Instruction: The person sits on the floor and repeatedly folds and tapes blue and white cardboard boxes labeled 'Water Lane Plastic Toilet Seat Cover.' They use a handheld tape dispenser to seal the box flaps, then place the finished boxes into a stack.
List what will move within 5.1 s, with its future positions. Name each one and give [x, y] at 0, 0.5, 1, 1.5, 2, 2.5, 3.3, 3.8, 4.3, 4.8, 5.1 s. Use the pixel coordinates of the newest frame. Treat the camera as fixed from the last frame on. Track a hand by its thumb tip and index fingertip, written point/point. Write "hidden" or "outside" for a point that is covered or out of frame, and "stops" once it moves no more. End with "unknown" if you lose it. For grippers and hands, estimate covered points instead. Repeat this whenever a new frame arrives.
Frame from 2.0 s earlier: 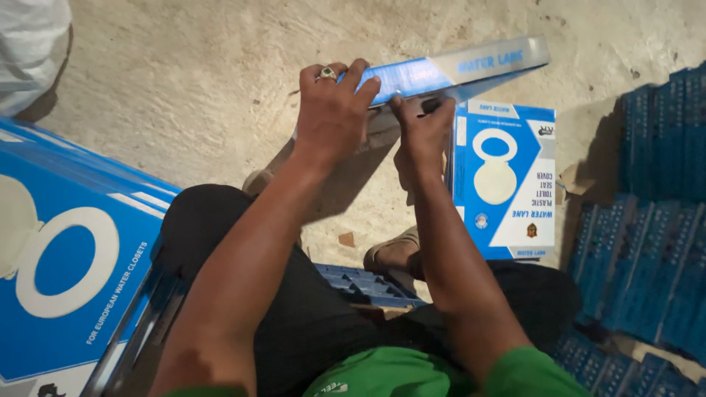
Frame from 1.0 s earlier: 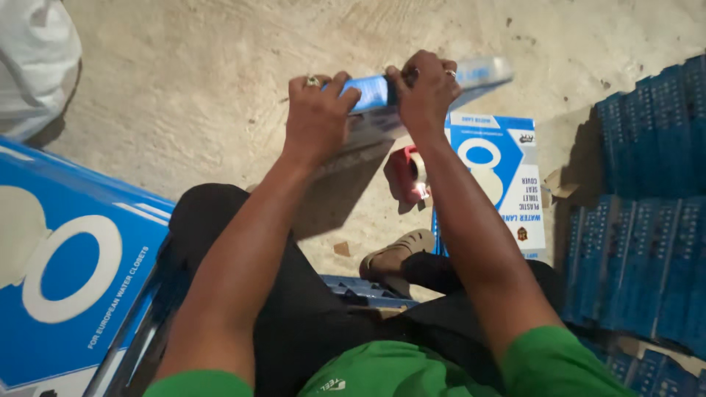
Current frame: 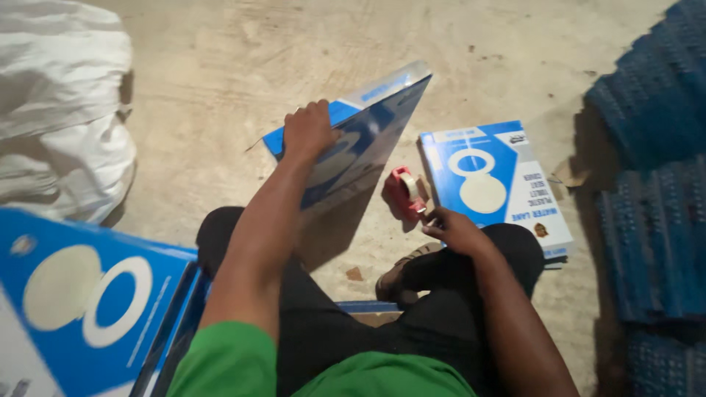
blue and white toilet seat cover box: [353, 143] [103, 166] [66, 321] [87, 271] stops
blue and white toilet seat cover box: [494, 190] [494, 190] [494, 190] [494, 190] [494, 190] [497, 198] [496, 200] [508, 198] [509, 69] [293, 88] [336, 133]
left hand: [340, 133]/[321, 108] [150, 235]/[121, 227] [147, 320]/[154, 315] [180, 276]/[181, 273] [177, 247]/[166, 245] [169, 246]/[163, 243] [151, 260]/[140, 262] [193, 240]/[174, 247] [331, 169]/[317, 149] [255, 141]/[250, 129] [278, 167]/[278, 157]
right hand: [424, 230]/[428, 219] [435, 226]/[440, 216] [432, 230]/[437, 219] [499, 211]/[507, 205] [464, 260]/[484, 252] [455, 275]/[469, 263] [451, 257]/[466, 247] [477, 250]/[492, 234] [563, 155]/[566, 130] [382, 204]/[395, 179] [400, 126]/[429, 60]

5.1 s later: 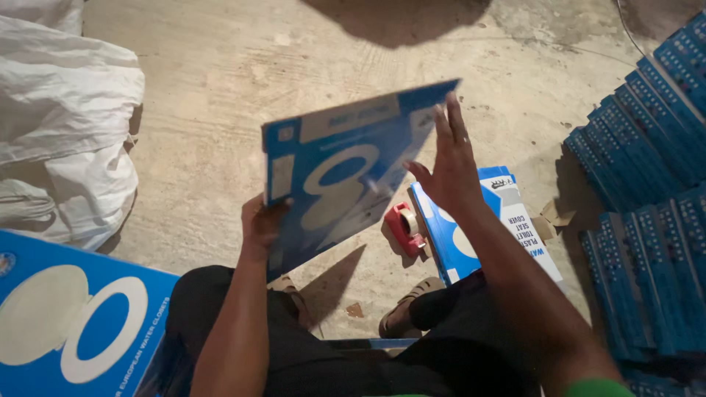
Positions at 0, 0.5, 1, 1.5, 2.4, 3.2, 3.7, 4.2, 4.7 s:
blue and white toilet seat cover box: [347, 171] [346, 182] [310, 199] [304, 202] [348, 213] [345, 209] [355, 209] [341, 212] [338, 214]
left hand: [291, 200]/[290, 191] [296, 187]/[281, 178] [260, 175]/[205, 182] [252, 186]/[200, 188] [298, 206]/[263, 185] [292, 216]/[249, 182] [292, 216]/[264, 184] [281, 217]/[267, 199] [265, 220]/[264, 206]
right hand: [409, 167]/[438, 111] [388, 182]/[390, 139] [332, 204]/[325, 172] [313, 201]/[310, 176] [332, 199]/[330, 188] [310, 201]/[288, 193] [298, 213]/[275, 205] [396, 178]/[417, 142] [428, 198]/[430, 172]

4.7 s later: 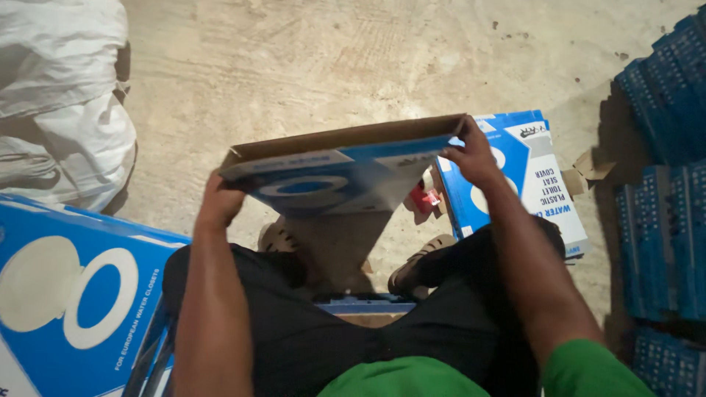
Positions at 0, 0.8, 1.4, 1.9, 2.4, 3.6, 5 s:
left hand: [260, 180]/[258, 164] [249, 141]/[227, 140] [255, 140]/[248, 144] [266, 146]/[230, 137] [264, 144]/[237, 134] [331, 175]/[322, 147] [318, 185]/[318, 133]
right hand: [442, 152]/[446, 122] [437, 137]/[451, 123] [435, 136]/[437, 121] [434, 131]/[430, 132] [433, 134]/[451, 117] [429, 136]/[429, 124] [394, 171]/[391, 140]

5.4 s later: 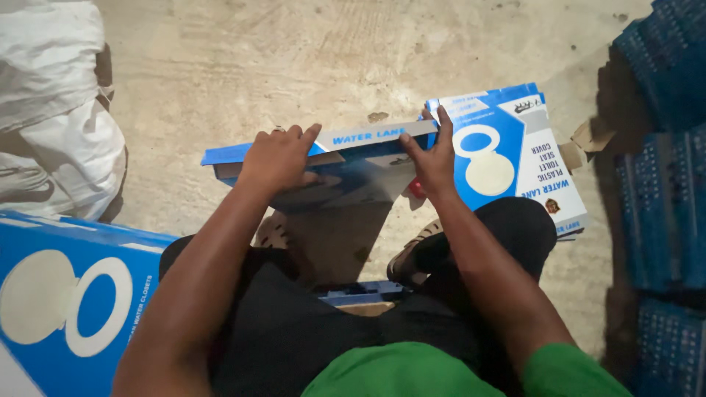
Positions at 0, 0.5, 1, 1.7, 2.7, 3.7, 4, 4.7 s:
blue and white toilet seat cover box: [336, 165] [335, 163] [333, 160] [330, 164] [321, 162] [329, 154] stops
left hand: [315, 180]/[315, 125] [347, 174]/[338, 116] [341, 149]/[361, 114] [347, 158]/[345, 114] [289, 169]/[291, 134] [294, 160]/[288, 119] [297, 161]/[291, 121] [349, 157]/[348, 112]
right hand: [404, 134]/[438, 105] [402, 126]/[416, 108] [404, 136]/[410, 101] [378, 158]/[383, 118] [331, 162]/[317, 122] [384, 142]/[382, 107] [382, 143]/[377, 105] [394, 144]/[389, 104]

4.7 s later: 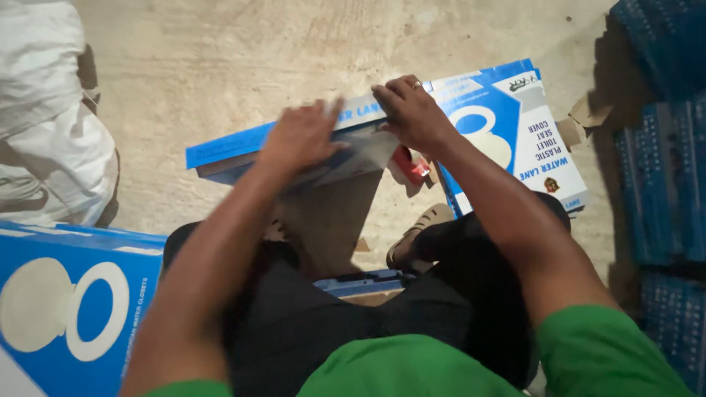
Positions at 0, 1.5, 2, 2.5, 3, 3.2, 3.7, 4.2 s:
blue and white toilet seat cover box: [320, 147] [310, 138] [303, 137] [301, 133] stops
left hand: [341, 145]/[337, 98] [371, 121]/[381, 85] [366, 124]/[370, 98] [367, 129]/[373, 102] [370, 137]/[374, 108] stops
right hand: [387, 129]/[378, 88] [391, 107]/[404, 76] [389, 113]/[392, 91] [424, 173]/[434, 167] [405, 186]/[410, 176] [402, 177]/[405, 177] [407, 172]/[413, 175] [412, 177]/[414, 182]

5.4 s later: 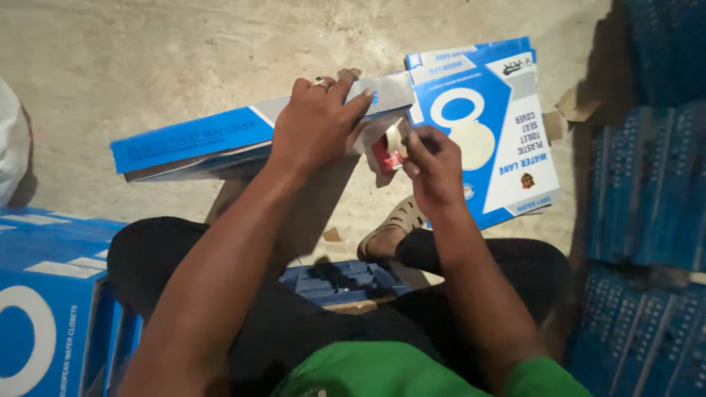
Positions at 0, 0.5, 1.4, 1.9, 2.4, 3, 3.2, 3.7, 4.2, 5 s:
blue and white toilet seat cover box: [265, 135] [272, 135] [269, 136] [269, 136] [287, 117] [298, 78] [304, 80] [264, 83] [251, 92] [249, 99]
left hand: [362, 127]/[368, 96] [371, 122]/[375, 91] [378, 132]/[363, 104] [372, 127]/[362, 98] [270, 136]/[266, 75] [238, 119]/[222, 62] [226, 120]/[213, 77] [205, 116]/[188, 88] [204, 115]/[187, 85] [202, 111]/[192, 89]
right hand: [411, 137]/[407, 140] [394, 103]/[394, 118] [388, 106]/[408, 77] [395, 78]/[408, 69] [388, 83]/[391, 34] [390, 46]/outside [397, 74]/[428, 25] [394, 166]/[401, 157] [394, 162]/[399, 167] [400, 164]/[399, 171]

